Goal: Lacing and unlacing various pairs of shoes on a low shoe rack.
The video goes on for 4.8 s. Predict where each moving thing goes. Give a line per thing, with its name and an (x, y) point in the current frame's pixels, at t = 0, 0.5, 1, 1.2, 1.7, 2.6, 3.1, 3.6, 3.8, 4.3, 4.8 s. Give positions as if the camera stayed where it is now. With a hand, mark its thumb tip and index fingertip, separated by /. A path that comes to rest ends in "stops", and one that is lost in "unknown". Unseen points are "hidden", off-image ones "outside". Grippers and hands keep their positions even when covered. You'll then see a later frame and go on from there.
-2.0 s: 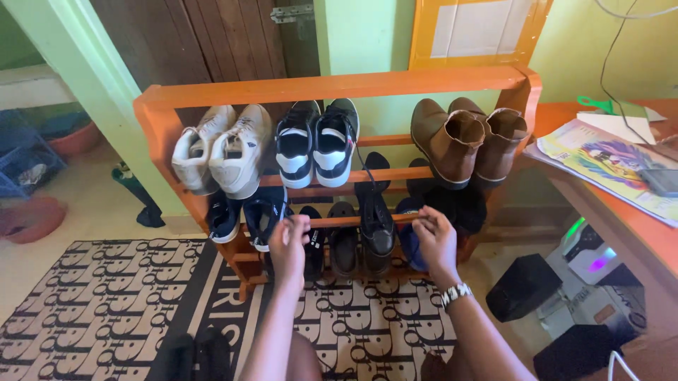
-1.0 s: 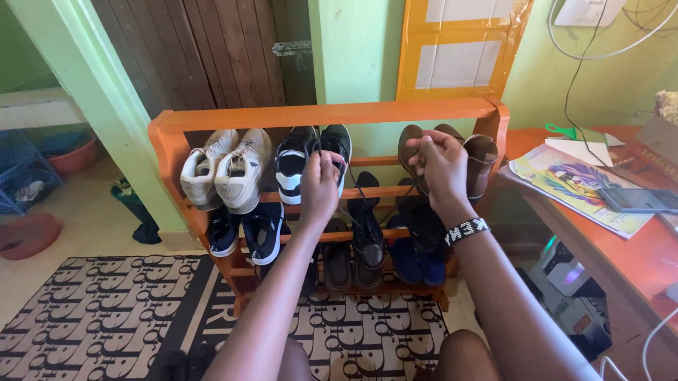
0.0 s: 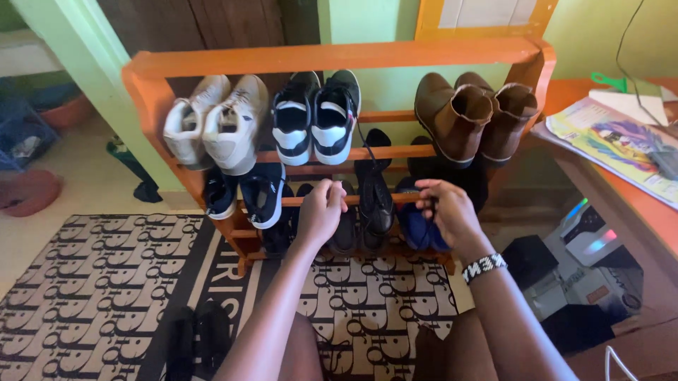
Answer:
left hand: (338, 183)/(341, 195) (348, 188)/(348, 191) (357, 196)/(357, 196) (359, 200)/(360, 201) (359, 207)/(361, 205) (360, 217)/(361, 204) (368, 204)/(363, 206) (371, 217)/(363, 207) (375, 216)/(363, 205) (368, 210)/(368, 195) (365, 209)/(369, 203)
right hand: (434, 189)/(421, 185) (406, 192)/(400, 194) (392, 200)/(388, 199) (384, 205)/(384, 204) (381, 205)/(384, 201) (380, 204)/(383, 199) (374, 206)/(383, 204) (377, 209)/(385, 205) (380, 208)/(387, 200) (381, 205)/(379, 198) (377, 198)/(377, 193)

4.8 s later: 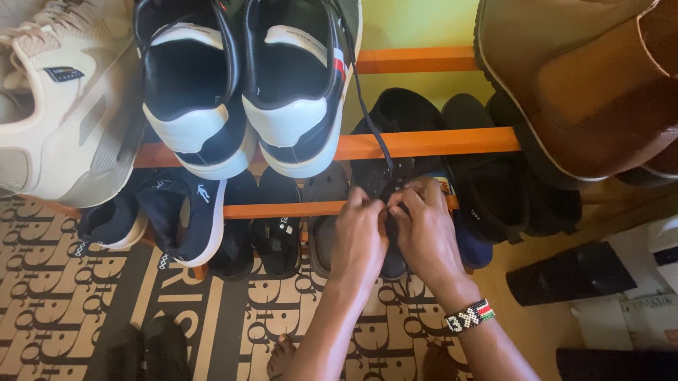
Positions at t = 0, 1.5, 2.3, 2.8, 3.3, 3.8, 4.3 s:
black shoelace: (390, 207) (392, 199) (372, 216) (367, 214) (402, 215) (445, 187) (446, 210)
black high-top shoe: (390, 205) (390, 215) (386, 218) (383, 219) (381, 220) (399, 228) (400, 221)
left hand: (375, 223)/(381, 213) (404, 233)/(381, 187) (367, 202)/(378, 200) (370, 182)/(385, 202) (395, 254)/(387, 193) (418, 297)/(390, 212) (407, 246)/(380, 210)
right hand: (397, 211)/(397, 202) (397, 200)/(395, 194) (395, 212)/(386, 195) (374, 210)/(372, 193) (399, 183)/(395, 205) (512, 152)/(475, 193) (519, 165)/(529, 184)

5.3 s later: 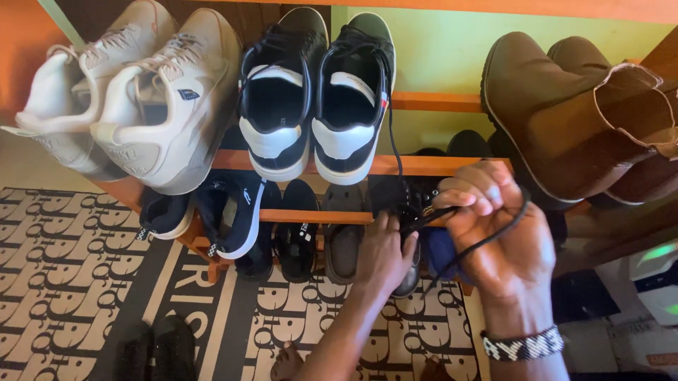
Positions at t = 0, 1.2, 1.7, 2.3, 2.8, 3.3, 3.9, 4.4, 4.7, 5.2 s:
black shoelace: (445, 215) (381, 230) (381, 235) (388, 226) (410, 218) (399, 229) (388, 230) (406, 227) (396, 230) (392, 238)
black high-top shoe: (408, 229) (394, 229) stops
left hand: (414, 234)/(394, 225) (393, 211)/(396, 210) (399, 221)/(399, 219) (400, 232)/(399, 218) (374, 241)/(385, 227) (382, 226)/(382, 218) (379, 219)/(380, 215) (358, 197)/(357, 205) (306, 177)/(306, 188) (315, 200)/(304, 196)
right hand: (504, 169)/(509, 183) (386, 275)/(389, 267) (384, 250)/(376, 240) (416, 231)/(403, 239) (477, 192)/(444, 213) (431, 215)/(424, 216) (397, 249)/(390, 236) (462, 207)/(462, 209) (512, 182)/(509, 203) (488, 182)/(475, 176)

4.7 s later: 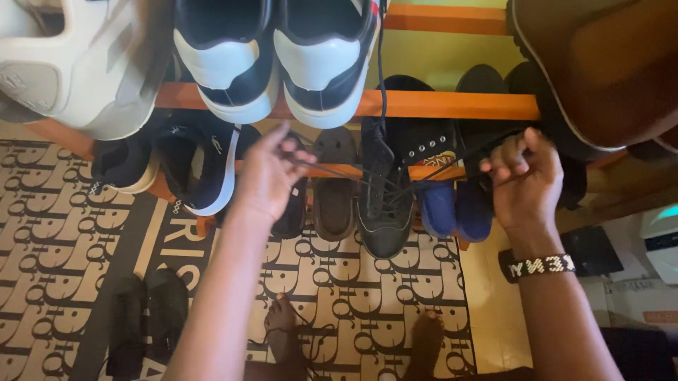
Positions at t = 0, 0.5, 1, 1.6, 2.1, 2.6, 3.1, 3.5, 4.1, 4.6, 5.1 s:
black shoelace: (390, 190) (386, 198) (387, 201) (385, 203) (385, 204) (384, 207) (385, 205) (385, 204) (383, 212) (391, 254) (395, 249)
left hand: (283, 125)/(284, 139) (297, 153)/(286, 149) (346, 187)/(343, 179) (332, 161)/(344, 161) (318, 143)/(321, 144) (329, 154)/(338, 148) (340, 157)/(338, 147) (336, 167)/(342, 150) (332, 196)/(328, 180) (334, 290)/(337, 267) (339, 313)/(353, 293)
right hand: (534, 133)/(527, 159) (504, 133)/(488, 126) (418, 179)/(415, 179) (442, 170)/(438, 174) (443, 172)/(439, 174) (447, 163)/(438, 170) (437, 169)/(423, 176) (438, 181)/(422, 175) (470, 199)/(463, 190) (476, 283)/(476, 275) (484, 287)/(480, 279)

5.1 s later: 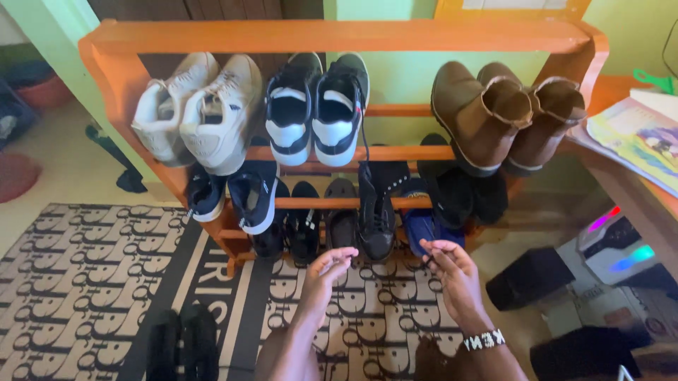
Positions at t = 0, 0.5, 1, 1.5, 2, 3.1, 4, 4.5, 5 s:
black shoelace: (379, 228) (379, 233) (381, 236) (386, 246) (390, 268) (384, 242) (381, 218) (374, 216) (381, 210)
left hand: (347, 262)/(355, 253) (352, 251)/(350, 248) (359, 254)/(358, 234) (358, 249)/(363, 242) (358, 250)/(365, 245) (357, 253)/(362, 254) (355, 199)/(357, 201) (345, 190)/(348, 186) (360, 192)/(359, 192)
right hand: (439, 252)/(435, 248) (432, 248)/(429, 244) (430, 252)/(427, 244) (431, 253)/(424, 244) (435, 250)/(426, 244) (432, 223)/(428, 220) (429, 198)/(428, 201) (425, 195)/(423, 196) (409, 203)/(408, 203)

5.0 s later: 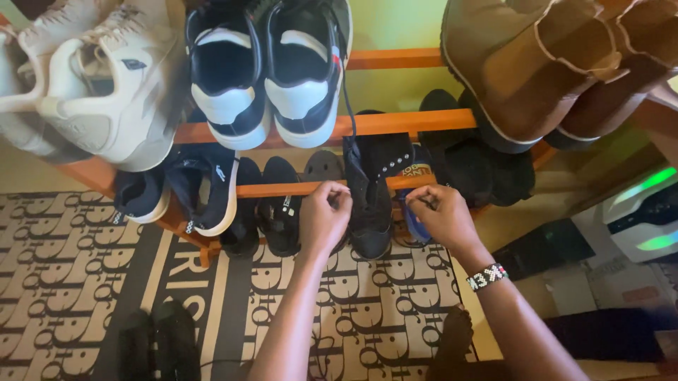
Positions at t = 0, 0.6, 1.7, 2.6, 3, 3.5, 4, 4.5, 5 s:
black shoelace: (375, 214) (371, 217) (370, 218) (370, 213) (370, 208) (367, 204) (363, 205) (359, 201) (363, 198)
left hand: (347, 193)/(346, 192) (352, 209)/(351, 207) (353, 207)/(352, 206) (362, 203)/(354, 199) (358, 207)/(362, 196) (357, 207)/(355, 184) (361, 206)/(356, 183) (353, 210)/(356, 190) (359, 197)/(362, 194)
right hand: (411, 203)/(410, 201) (390, 202)/(390, 201) (383, 208)/(387, 206) (375, 206)/(387, 199) (380, 210)/(378, 196) (376, 202)/(377, 196) (369, 198)/(373, 191) (366, 202)/(366, 199) (367, 194)/(362, 191)

